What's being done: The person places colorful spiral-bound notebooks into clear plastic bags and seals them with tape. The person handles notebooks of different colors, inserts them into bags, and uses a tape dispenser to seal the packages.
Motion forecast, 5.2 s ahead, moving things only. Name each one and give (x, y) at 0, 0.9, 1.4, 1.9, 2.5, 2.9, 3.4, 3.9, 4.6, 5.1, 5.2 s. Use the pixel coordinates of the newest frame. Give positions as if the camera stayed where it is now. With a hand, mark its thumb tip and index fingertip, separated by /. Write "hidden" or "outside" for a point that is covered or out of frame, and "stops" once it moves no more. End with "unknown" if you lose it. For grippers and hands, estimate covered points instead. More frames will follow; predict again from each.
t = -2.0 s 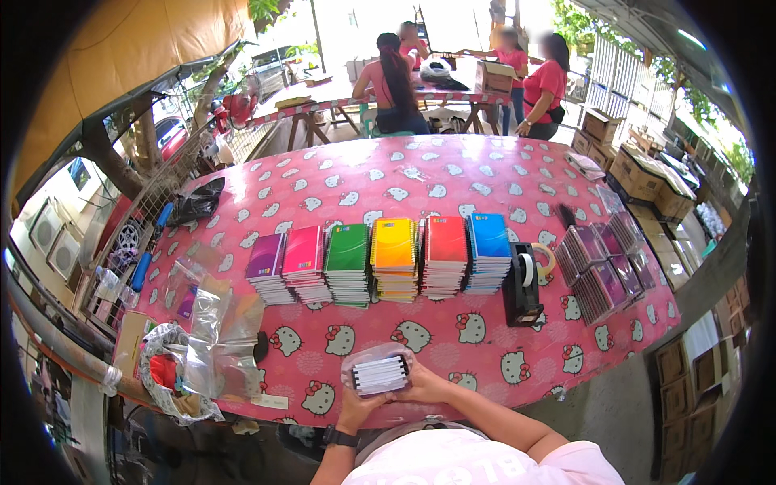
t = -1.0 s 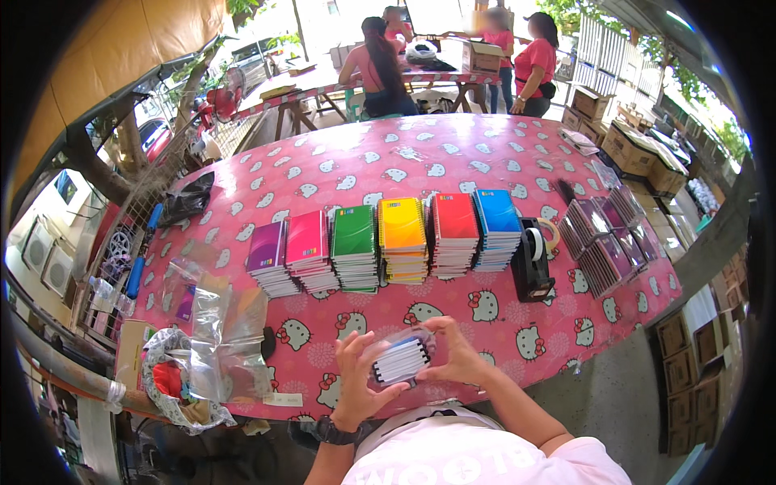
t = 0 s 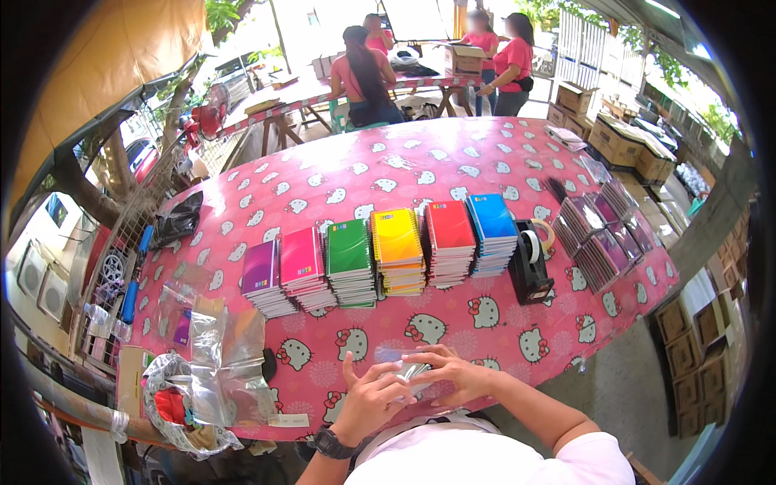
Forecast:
left hand: (411, 399)/(405, 393) (379, 412)/(392, 383) (389, 415)/(415, 384) (388, 411)/(413, 384) (391, 414)/(415, 381) (400, 413)/(404, 373) (399, 356)/(397, 348) (399, 374)/(393, 360) (412, 398)/(415, 379) (401, 385)/(394, 368) (398, 382)/(384, 358)
right hand: (437, 404)/(407, 387) (449, 407)/(408, 391) (445, 404)/(418, 384) (545, 270)/(546, 274) (426, 356)/(433, 354) (438, 361)/(446, 337) (417, 334)/(408, 322) (416, 369)/(404, 358) (420, 398)/(418, 383) (411, 395)/(418, 383) (409, 391)/(417, 380)

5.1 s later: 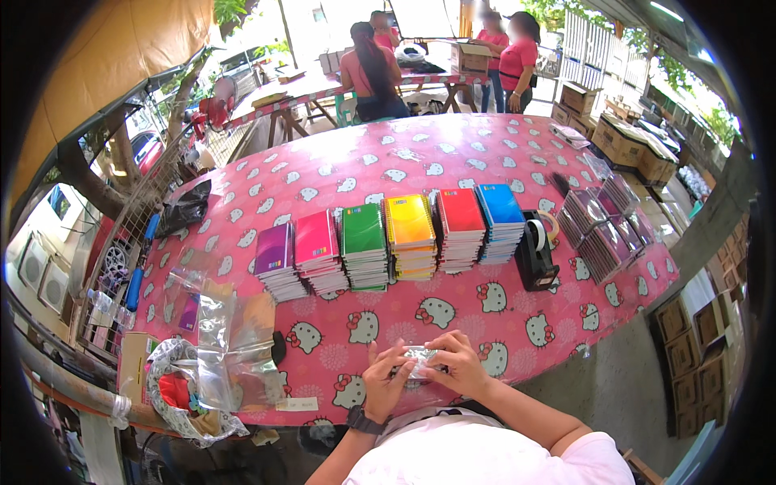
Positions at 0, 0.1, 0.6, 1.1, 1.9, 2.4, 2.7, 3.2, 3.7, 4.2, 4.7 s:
bundle of spiral notebooks in clear plastic bag: (420, 364) (417, 364) (416, 364) (417, 363) (419, 363) (416, 362) (427, 352) (421, 355) (418, 357) (405, 355) (405, 355)
left hand: (413, 365)/(407, 347) (411, 362)/(398, 337) (427, 390)/(427, 362) (429, 396)/(429, 359) (428, 397)/(432, 359) (428, 398)/(416, 348) (432, 373)/(429, 321) (420, 374)/(403, 340) (409, 388)/(387, 332) (374, 370)/(348, 325) (429, 366)/(409, 336)
right hand: (423, 375)/(430, 362) (421, 371)/(429, 359) (421, 345)/(421, 342) (552, 262)/(556, 263) (459, 310)/(461, 311) (419, 345)/(433, 342) (469, 355)/(471, 347) (430, 378)/(427, 338) (449, 368)/(442, 331) (544, 262)/(548, 264) (541, 284)/(539, 290)

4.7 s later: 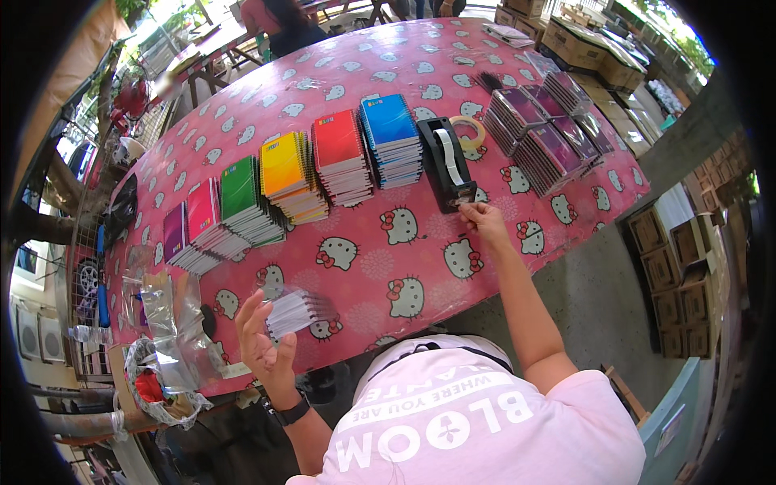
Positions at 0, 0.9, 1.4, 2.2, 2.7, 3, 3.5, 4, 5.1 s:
left hand: (292, 335)/(266, 306) (455, 174)/(450, 183) (453, 174)/(436, 163) (321, 312)/(312, 317) (266, 342)/(250, 329) (316, 345)/(294, 311) (325, 357)/(315, 317) (286, 323)/(275, 292) (310, 331)/(297, 294)
right hand: (461, 204)/(461, 211) (457, 198)/(454, 203) (470, 219)/(467, 220) (323, 310)/(308, 307) (317, 307)/(302, 305) (313, 307)/(297, 307) (302, 310)/(288, 306) (313, 265)/(318, 244) (326, 336)/(300, 303)

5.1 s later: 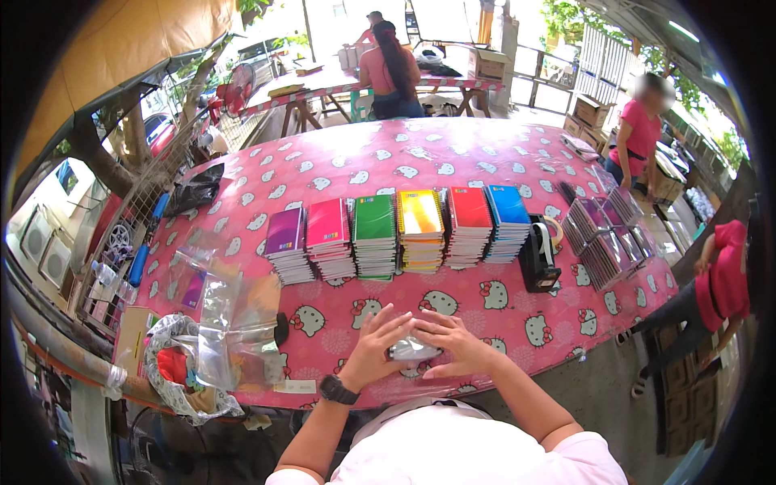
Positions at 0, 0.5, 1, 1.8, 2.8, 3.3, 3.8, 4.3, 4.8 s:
used-up white tape roll: (542, 236) (542, 236) (542, 236) (540, 234) (535, 235) (537, 229) (555, 281) (548, 304) (549, 325)
black triangular tape spool hub: hidden hidden hidden hidden hidden hidden hidden (536, 311) (511, 358)
left hand: (409, 363)/(413, 325) (410, 342)/(406, 332) (413, 356)/(408, 332) (424, 371)/(419, 341) (530, 323)/(537, 316) (532, 303)/(540, 293) (545, 293)/(539, 271) (538, 313)/(530, 302) (503, 321)/(522, 332)
right hand: (426, 370)/(413, 334) (417, 348)/(422, 337) (411, 327)/(412, 322) (538, 242)/(550, 239) (528, 244)/(538, 246) (530, 235)/(537, 236) (556, 294)/(557, 280) (551, 303)/(541, 303) (539, 338)/(531, 329)

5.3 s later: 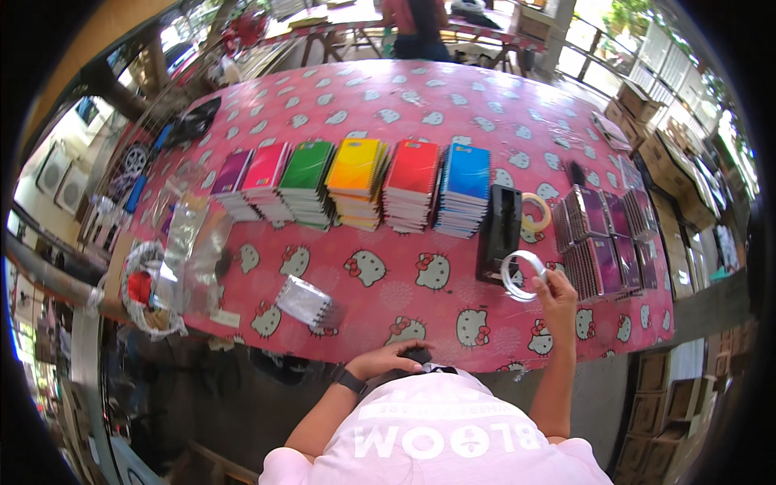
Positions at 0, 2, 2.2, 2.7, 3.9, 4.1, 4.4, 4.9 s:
black triangular tape spool hub: (416, 356) (380, 346) (389, 335) (470, 286) (438, 295) (431, 288) (421, 285) (419, 288)
full yellowish roll of clear tape: (533, 212) (531, 212) (551, 215) (498, 284) (437, 291) (430, 286) (419, 285) (418, 291)
left hand: (420, 370)/(436, 345) (362, 327)/(388, 326) (373, 322)/(392, 314) (482, 291)/(470, 267) (414, 300)/(415, 279) (406, 297)/(407, 276) (391, 293)/(396, 274) (383, 292)/(393, 277)
right hand: (533, 282)/(534, 278) (521, 226)/(527, 216) (558, 220)/(554, 214) (527, 294)/(506, 274) (455, 301)/(464, 248) (448, 292)/(458, 245) (439, 316)/(452, 247) (431, 322)/(452, 256)

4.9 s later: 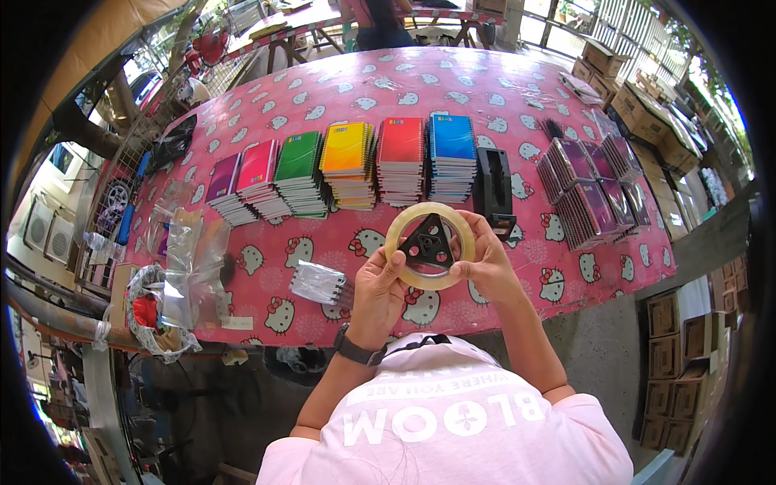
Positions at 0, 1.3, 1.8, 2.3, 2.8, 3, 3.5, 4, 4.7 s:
black triangular tape spool hub: (429, 244) (433, 262) (432, 248) (427, 253) (422, 239) (410, 229) (411, 230) (412, 230) (420, 238)
full yellowish roll of clear tape: (429, 246) (433, 258) (432, 241) (427, 255) (425, 240) (410, 229) (411, 230) (412, 230) (417, 236)
left hand: (397, 252)/(402, 239) (417, 266)/(412, 248) (417, 260)/(407, 234) (404, 249)/(408, 245) (402, 249)/(414, 243) (401, 246)/(398, 231) (406, 250)/(390, 232) (407, 251)/(387, 232) (418, 262)/(394, 239)
right hand: (448, 271)/(453, 211) (444, 251)/(445, 227) (450, 260)/(458, 228) (453, 246)/(448, 243) (451, 241)/(455, 224) (451, 244)/(450, 239) stops

